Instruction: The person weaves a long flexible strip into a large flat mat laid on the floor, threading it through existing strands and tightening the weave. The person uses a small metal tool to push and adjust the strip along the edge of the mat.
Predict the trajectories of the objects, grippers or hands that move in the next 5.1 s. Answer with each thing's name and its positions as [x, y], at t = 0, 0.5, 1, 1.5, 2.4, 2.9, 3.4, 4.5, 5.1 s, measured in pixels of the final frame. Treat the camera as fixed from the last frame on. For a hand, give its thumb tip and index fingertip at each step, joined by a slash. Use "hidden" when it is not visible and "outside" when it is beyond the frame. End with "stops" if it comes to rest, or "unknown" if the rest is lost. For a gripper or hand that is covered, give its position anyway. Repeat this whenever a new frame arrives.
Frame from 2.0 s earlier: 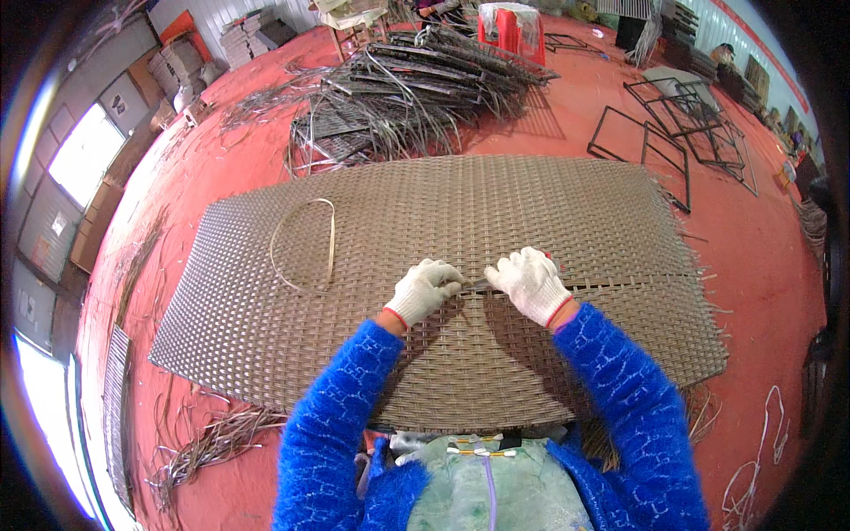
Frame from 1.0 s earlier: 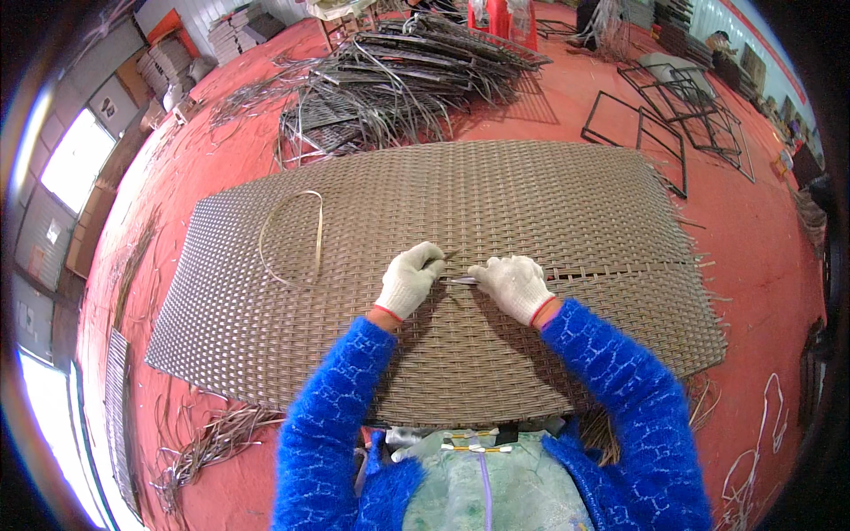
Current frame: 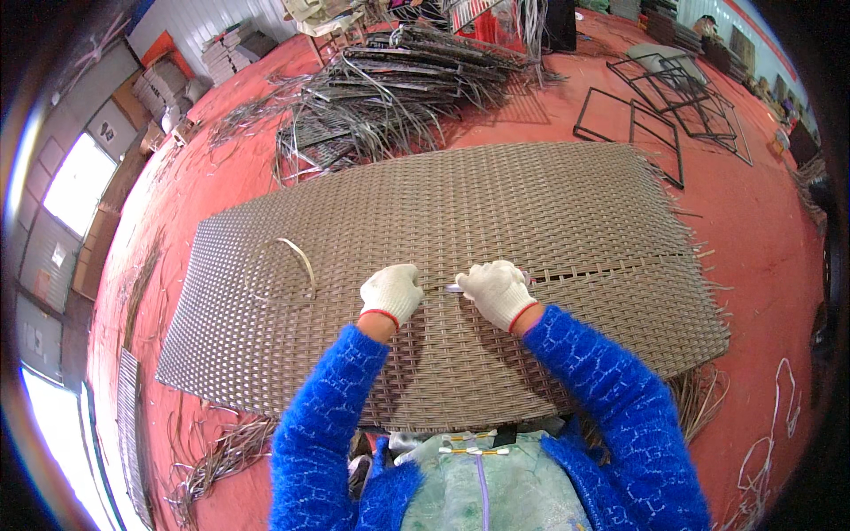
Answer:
small metal weaving tool: [456, 288] [472, 285] [499, 281] [489, 277] [487, 283] [520, 276] [517, 277] [514, 279] [511, 281]
left hand: [415, 287]/[409, 286] [435, 288]/[438, 282] [464, 271]/[467, 263] [451, 270]/[447, 272] [456, 282]/[449, 278] [481, 283]/[484, 277] [485, 281]/[487, 276] [478, 274]/[476, 268] [486, 277]/[477, 276]
right hand: [470, 293]/[472, 288] [487, 288]/[489, 283] [520, 281]/[519, 278] [508, 274]/[508, 271] [498, 287]/[501, 281] [540, 277]/[537, 273] [533, 272]/[533, 270] [530, 278]/[532, 276] [529, 286]/[524, 279]

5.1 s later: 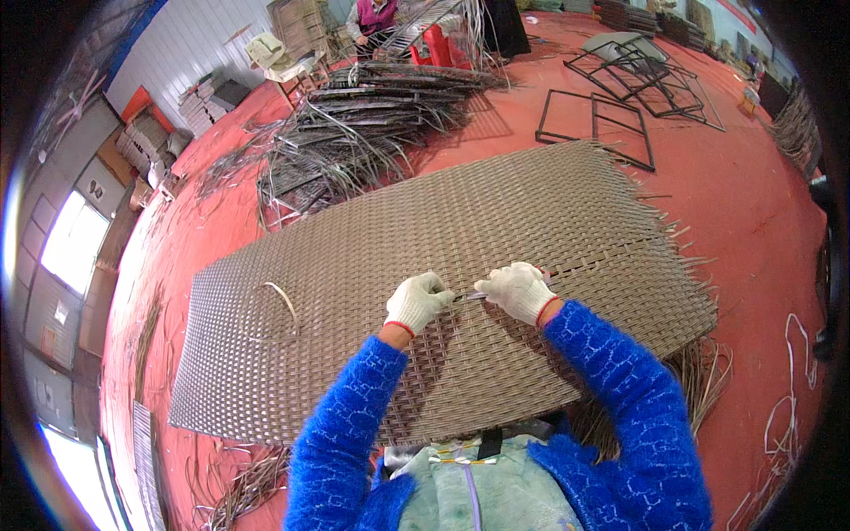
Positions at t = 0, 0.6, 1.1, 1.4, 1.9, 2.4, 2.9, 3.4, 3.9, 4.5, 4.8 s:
large brown woven rattan mat: [438, 279] [438, 279] [438, 279] [438, 279] [438, 279] [438, 279] [438, 279] [410, 288] [387, 302] [358, 324] [351, 328]
small metal weaving tool: [477, 296] [473, 295] [476, 299] [477, 299] [485, 295] [502, 274] [476, 288] [457, 272] [387, 296] [699, 189] [617, 197]
long flexible tan strip: [278, 289] [279, 289] [279, 289] [279, 288] [278, 288] [277, 287] [274, 287] [274, 287] [255, 292] [264, 324] [275, 318]
left hand: [451, 296]/[444, 295] [448, 289]/[446, 283] [449, 292]/[446, 296] [448, 301]/[441, 304] [459, 299]/[450, 296] [475, 295]/[477, 290] [281, 407]/[273, 399] [257, 426]/[275, 413] [227, 407]/[240, 404] [225, 403]/[228, 413] [257, 332]/[260, 327]
right hand: [495, 298]/[489, 292] [488, 298]/[486, 291] [488, 301]/[487, 295] [493, 300]/[489, 295] [498, 298]/[499, 292] [501, 294]/[511, 284] [477, 295]/[493, 287] [446, 279]/[454, 286] [387, 313]/[397, 309] [686, 190]/[687, 206] [631, 208]/[633, 198]

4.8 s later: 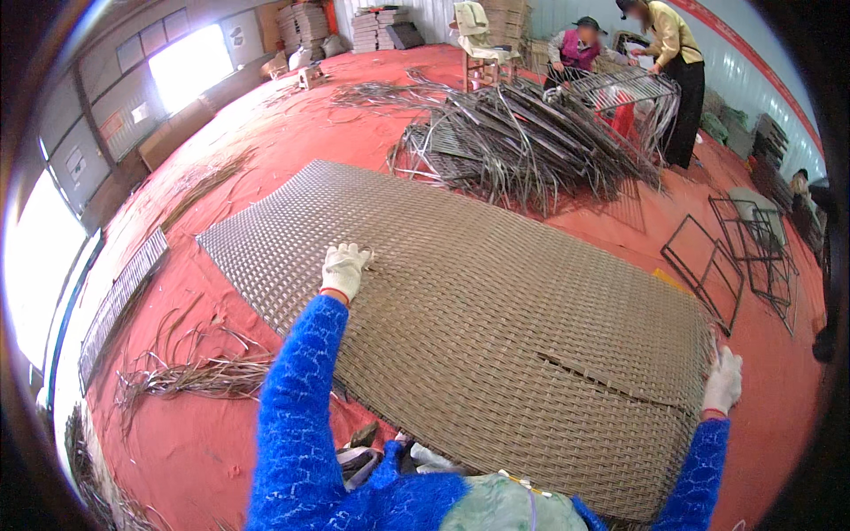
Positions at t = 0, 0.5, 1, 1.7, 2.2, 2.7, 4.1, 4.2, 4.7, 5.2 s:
large brown woven rattan mat: [452, 316] [452, 316] [452, 316] [448, 315] [451, 316] [445, 315] [506, 328] stops
small metal weaving tool: [715, 348] [568, 369] [556, 349] [642, 336] [572, 369] [545, 374] [561, 369] [551, 361] [516, 349] [532, 324]
long flexible tan strip: [369, 256] [371, 260] [372, 265] [620, 389] [645, 401] [667, 386] [538, 361] [531, 356] [624, 413] [637, 431]
left hand: [357, 261]/[361, 257] [372, 249]/[371, 244] [314, 249]/[310, 243] [254, 299]/[260, 314] [259, 306]/[279, 312] [259, 295]/[276, 302] [393, 294]/[381, 272] [414, 311]/[402, 285] [449, 316]/[439, 286] [417, 291]/[399, 271]
right hand: [718, 362]/[723, 356] [582, 374]/[582, 363] [564, 350]/[567, 349] [632, 343]/[630, 367] [575, 375]/[585, 370] [565, 377]/[571, 374] [554, 383]/[558, 381] [546, 366]/[545, 362] [512, 357]/[518, 362] [524, 337]/[524, 348]

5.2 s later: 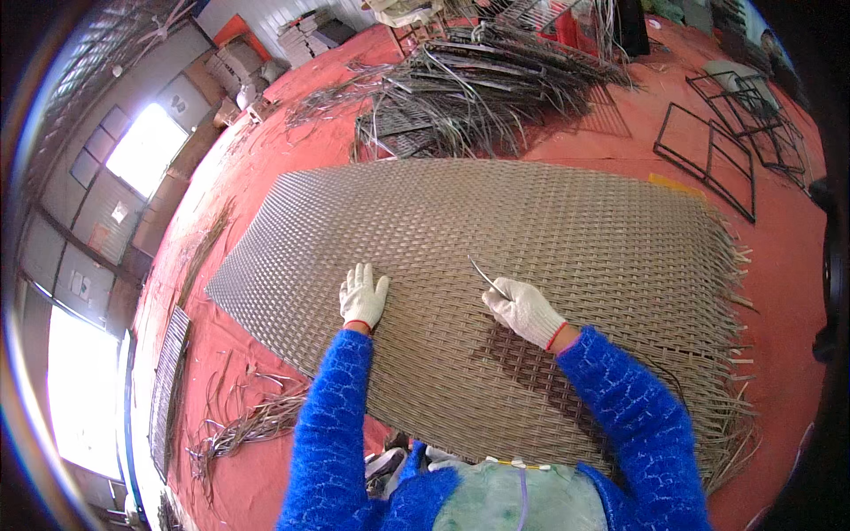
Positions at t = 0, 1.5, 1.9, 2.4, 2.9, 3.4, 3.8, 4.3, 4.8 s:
small metal weaving tool: [489, 280] [641, 336] [652, 312] [524, 331] [564, 334] [561, 321] [543, 318] [539, 317] [524, 312]
long flexible tan strip: [657, 365] [439, 302] [431, 304] [489, 324] [451, 246] [478, 231] [472, 235] [475, 236] [466, 237]
left hand: [385, 279]/[365, 266] [382, 290]/[378, 292] [387, 293]/[383, 297] [460, 308]/[447, 308] [483, 315]/[491, 303] [527, 324]/[530, 317] [493, 303]/[493, 300] [494, 300]/[495, 298] [484, 293]/[482, 291]
right hand: [483, 297]/[490, 307] [628, 358]/[630, 365] [636, 320]/[633, 329] [518, 347]/[518, 334] [553, 347]/[564, 347] [546, 333]/[550, 330] [562, 338]/[555, 313] [567, 322]/[560, 307] [549, 318]/[546, 311]

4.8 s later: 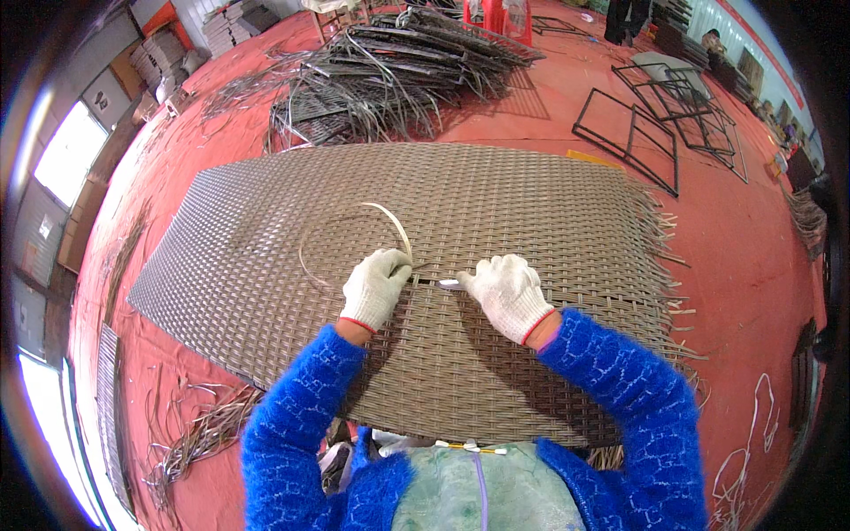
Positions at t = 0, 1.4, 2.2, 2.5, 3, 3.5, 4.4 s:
small metal weaving tool: [452, 283] [483, 286] [489, 287] [472, 288] [473, 286] [486, 288] [491, 290]
long flexible tan strip: [386, 212] [418, 197] [415, 197] [412, 198] [412, 201] [425, 203] [427, 202]
left hand: [409, 268]/[406, 266] [440, 288]/[448, 281] [436, 276]/[429, 279] [436, 280]/[425, 278] [437, 278]/[426, 274] [449, 282]/[441, 276] [461, 284]/[468, 277]
right hand: [478, 286]/[474, 280] [517, 290]/[512, 286] [513, 285]/[512, 280] [493, 291]/[496, 288] [497, 289]/[493, 284] [509, 289]/[507, 287] [522, 297]/[520, 289]

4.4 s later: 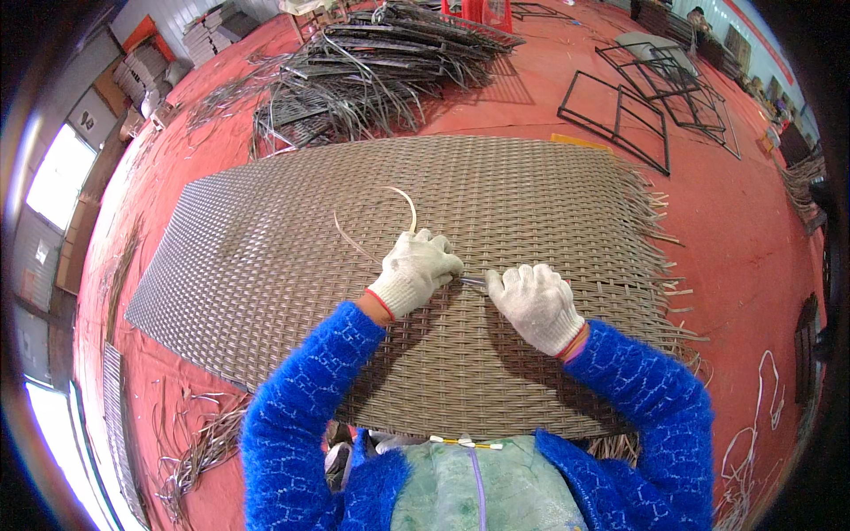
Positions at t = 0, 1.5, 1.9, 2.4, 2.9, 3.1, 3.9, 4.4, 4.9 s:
small metal weaving tool: [475, 283] [494, 285] [512, 283] [547, 282] [539, 281] [535, 285] [529, 283] [531, 285] [550, 284]
long flexible tan strip: [406, 198] [389, 197] [388, 198] [387, 199] [408, 218] [403, 214] stops
left hand: [447, 278]/[454, 270] [454, 274]/[448, 271] [467, 278]/[462, 271] [488, 279]/[495, 272] [535, 261]/[540, 253] [517, 272]/[513, 270] [484, 269]/[477, 265] [482, 269]/[474, 266] [513, 278]/[514, 272]
right hand: [508, 288]/[506, 280] [516, 288]/[519, 286] [530, 289]/[533, 285] [574, 290]/[571, 279] [562, 287]/[558, 280] [559, 291]/[558, 287] [553, 291]/[549, 284] [549, 293]/[546, 285] [566, 292]/[565, 286]

